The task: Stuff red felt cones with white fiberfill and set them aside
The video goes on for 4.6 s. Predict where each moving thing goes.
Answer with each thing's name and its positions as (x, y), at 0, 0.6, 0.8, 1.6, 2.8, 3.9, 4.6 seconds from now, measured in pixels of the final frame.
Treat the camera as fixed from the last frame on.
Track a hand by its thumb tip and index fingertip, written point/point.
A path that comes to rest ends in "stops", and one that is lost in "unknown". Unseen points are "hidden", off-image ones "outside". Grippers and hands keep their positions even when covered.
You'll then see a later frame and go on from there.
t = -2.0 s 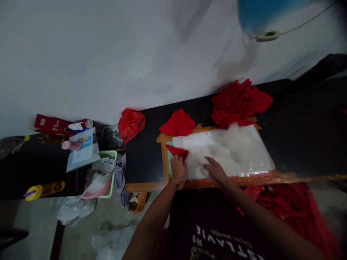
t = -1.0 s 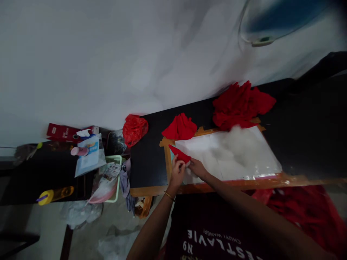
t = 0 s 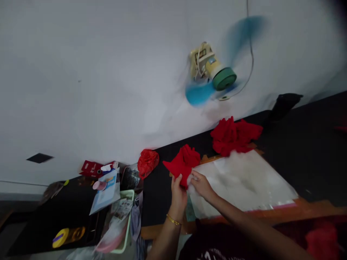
red felt cone: (179, 171) (192, 171) (187, 179) (177, 171) (182, 172) (181, 175) (188, 175)
left hand: (182, 174)/(180, 170) (197, 178)/(192, 169) (181, 170)/(180, 165) (176, 165)/(179, 163) (184, 165)/(189, 165) (177, 168)/(180, 166) (190, 170)/(188, 166)
right hand: (190, 182)/(183, 177) (196, 178)/(192, 175) (191, 183)/(187, 181) (189, 182)/(189, 167) (200, 181)/(195, 175) (196, 187)/(187, 183) (192, 180)/(187, 177)

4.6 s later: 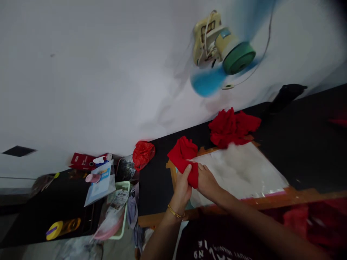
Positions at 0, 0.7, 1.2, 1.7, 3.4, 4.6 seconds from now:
red felt cone: (187, 169) (187, 167) (187, 168) (181, 166) (172, 167) (192, 171)
tuft of white fiberfill: (193, 172) (195, 170) (193, 170) (190, 169) (185, 171) (195, 173)
left hand: (190, 164)/(187, 159) (187, 161)/(189, 160) (188, 162)/(188, 160) (184, 162)/(187, 161) (182, 164)/(182, 163) (188, 168)/(194, 171)
right hand: (191, 173)/(185, 171) (197, 166)/(194, 162) (195, 171)/(190, 173) (196, 174)/(190, 170) (207, 163)/(207, 162) (199, 166)/(195, 165)

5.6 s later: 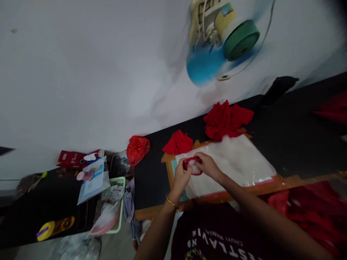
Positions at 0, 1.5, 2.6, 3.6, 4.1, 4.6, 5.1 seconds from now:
red felt cone: (191, 165) (183, 165) (190, 161) (214, 171) (261, 193) hidden hidden
left hand: (189, 166)/(189, 159) (179, 155)/(185, 155) (195, 162)/(193, 154) (220, 181)/(218, 176) (242, 189)/(235, 181) (205, 180)/(202, 178) (185, 174)/(184, 174)
right hand: (197, 162)/(193, 159) (196, 169)/(190, 161) (199, 160)/(193, 158) (214, 170)/(214, 172) (268, 192)/(262, 192) (277, 196)/(273, 194) (192, 147)/(191, 143)

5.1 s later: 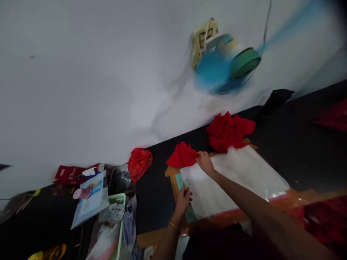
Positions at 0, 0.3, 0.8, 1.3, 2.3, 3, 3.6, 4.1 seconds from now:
red felt cone: hidden (190, 149) (189, 182) (202, 171) (198, 169) (198, 169) (199, 170) (203, 179)
tuft of white fiberfill: hidden hidden hidden hidden (208, 177) (209, 183) (223, 184) (211, 184)
left hand: (193, 190)/(190, 190) (189, 195)/(187, 195) (196, 190)/(195, 183) (189, 188)/(191, 188) (209, 177)/(205, 175) (207, 180)/(203, 183) (208, 176)/(207, 180) (203, 189)/(209, 181)
right hand: (197, 160)/(197, 155) (198, 152)/(198, 152) (196, 187)/(195, 187) (214, 171)/(209, 165) (212, 177)/(212, 177) (213, 183)/(207, 178) (236, 187)/(229, 182) (216, 186)/(211, 181)

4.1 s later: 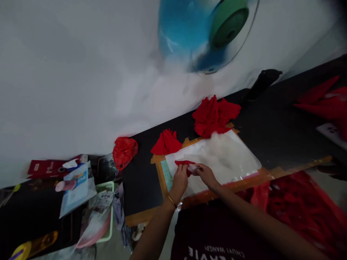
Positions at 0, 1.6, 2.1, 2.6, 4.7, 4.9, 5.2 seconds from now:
red felt cone: (185, 165) (167, 166) (181, 170) (190, 173) (196, 181) (195, 183) (193, 184)
left hand: (185, 174)/(190, 166) (162, 159)/(163, 159) (171, 164)/(168, 160) (186, 166)/(176, 160) (187, 170)/(185, 168) (192, 174)/(188, 170) (180, 168)/(184, 170)
right hand: (196, 171)/(193, 166) (178, 182)/(171, 168) (186, 186)/(178, 183) (178, 187)/(170, 170) (184, 185)/(178, 171) (175, 181)/(166, 173) (174, 181)/(167, 175)

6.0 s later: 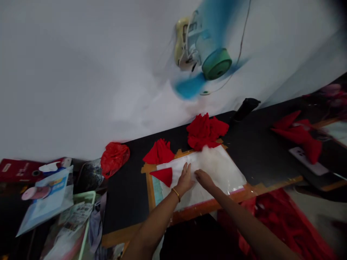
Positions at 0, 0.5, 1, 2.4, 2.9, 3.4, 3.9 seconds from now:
tuft of white fiberfill: (194, 175) (192, 178) (189, 180) (197, 178) (188, 173) (182, 177) (183, 178)
left hand: (192, 182)/(191, 169) (189, 175)/(188, 178) (186, 174)/(186, 178) (195, 180)/(197, 177) (180, 175)/(181, 176) unknown
right hand: (198, 176)/(193, 175) (198, 175)/(196, 176) (190, 176)/(190, 178) (200, 175)/(198, 177) (198, 173)/(196, 167) (191, 174)/(192, 176) (191, 175)/(191, 177)

